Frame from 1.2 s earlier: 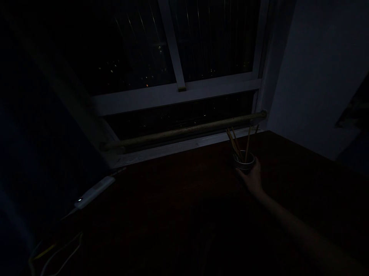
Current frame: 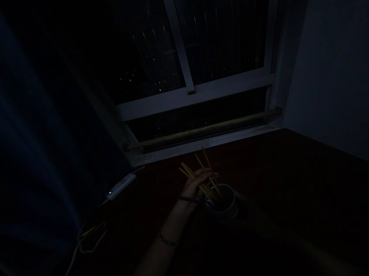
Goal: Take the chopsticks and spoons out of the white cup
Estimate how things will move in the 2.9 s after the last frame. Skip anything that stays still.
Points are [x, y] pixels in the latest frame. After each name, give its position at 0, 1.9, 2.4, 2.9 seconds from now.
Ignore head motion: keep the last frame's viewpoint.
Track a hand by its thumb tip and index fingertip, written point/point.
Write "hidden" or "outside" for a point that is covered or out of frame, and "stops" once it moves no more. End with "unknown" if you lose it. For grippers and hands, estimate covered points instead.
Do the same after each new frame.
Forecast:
white cup: [223, 204] [220, 230] [219, 230] [220, 222]
bunch of wooden chopsticks: [203, 181] hidden [152, 189] [143, 213]
small metal spoon: [191, 199] [193, 214] [192, 214] [196, 205]
white ceramic spoon: hidden [205, 226] [204, 226] [205, 217]
right hand: [224, 218]/[217, 191] [231, 254]/[218, 212] [230, 257]/[215, 214] [228, 246]/[217, 207]

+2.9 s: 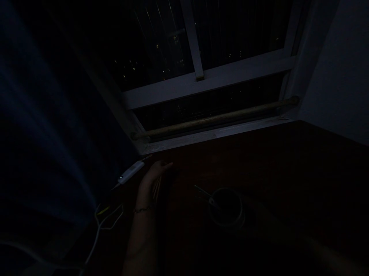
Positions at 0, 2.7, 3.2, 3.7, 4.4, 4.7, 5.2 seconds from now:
white cup: [227, 209] [226, 200] stops
small metal spoon: [204, 192] [159, 179] hidden hidden hidden hidden hidden
long metal spoon: [201, 199] [210, 183] stops
white ceramic spoon: [214, 204] [218, 196] stops
right hand: [237, 232]/[226, 196] [229, 217]/[227, 190] stops

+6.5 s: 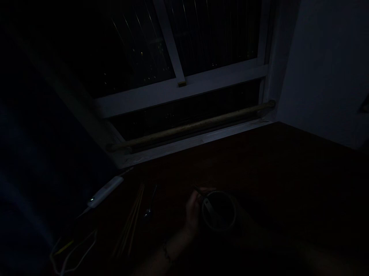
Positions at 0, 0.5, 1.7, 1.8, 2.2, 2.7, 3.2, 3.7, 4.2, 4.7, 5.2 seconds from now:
long metal spoon: [202, 194] [200, 202] [207, 196] stops

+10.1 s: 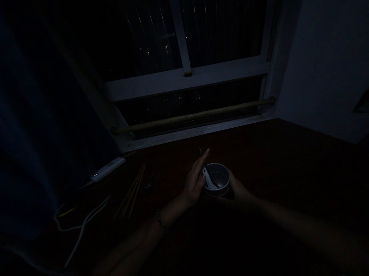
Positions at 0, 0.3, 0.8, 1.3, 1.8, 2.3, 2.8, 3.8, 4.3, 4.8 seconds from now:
long metal spoon: [208, 168] [204, 165] [158, 171] [159, 177] [159, 159] hidden hidden hidden hidden hidden
left hand: [204, 177]/[207, 153] [200, 171]/[200, 146] [160, 139]/[158, 132] [162, 159]/[158, 155] [163, 161]/[161, 158] [161, 165]/[161, 164] [160, 169]/[158, 170] stops

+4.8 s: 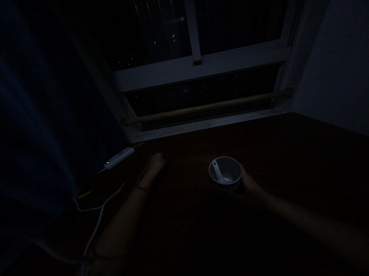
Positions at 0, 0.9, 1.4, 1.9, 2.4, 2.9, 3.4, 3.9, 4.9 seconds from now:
white cup: [225, 174] [225, 174] [225, 174] [225, 175] [225, 174] [225, 174] [225, 174] [225, 174] [143, 140]
white ceramic spoon: [219, 172] [219, 172] [221, 173] [212, 158] [167, 159] [165, 166] [165, 168] [165, 156] [165, 156]
left hand: [165, 161]/[163, 161] [208, 152]/[206, 151] [215, 161]/[213, 162] [192, 141]/[189, 141] [169, 140]/[166, 139] [168, 150]/[167, 149] [168, 156]/[166, 154] [193, 148]/[191, 142] [153, 135]/[120, 131]

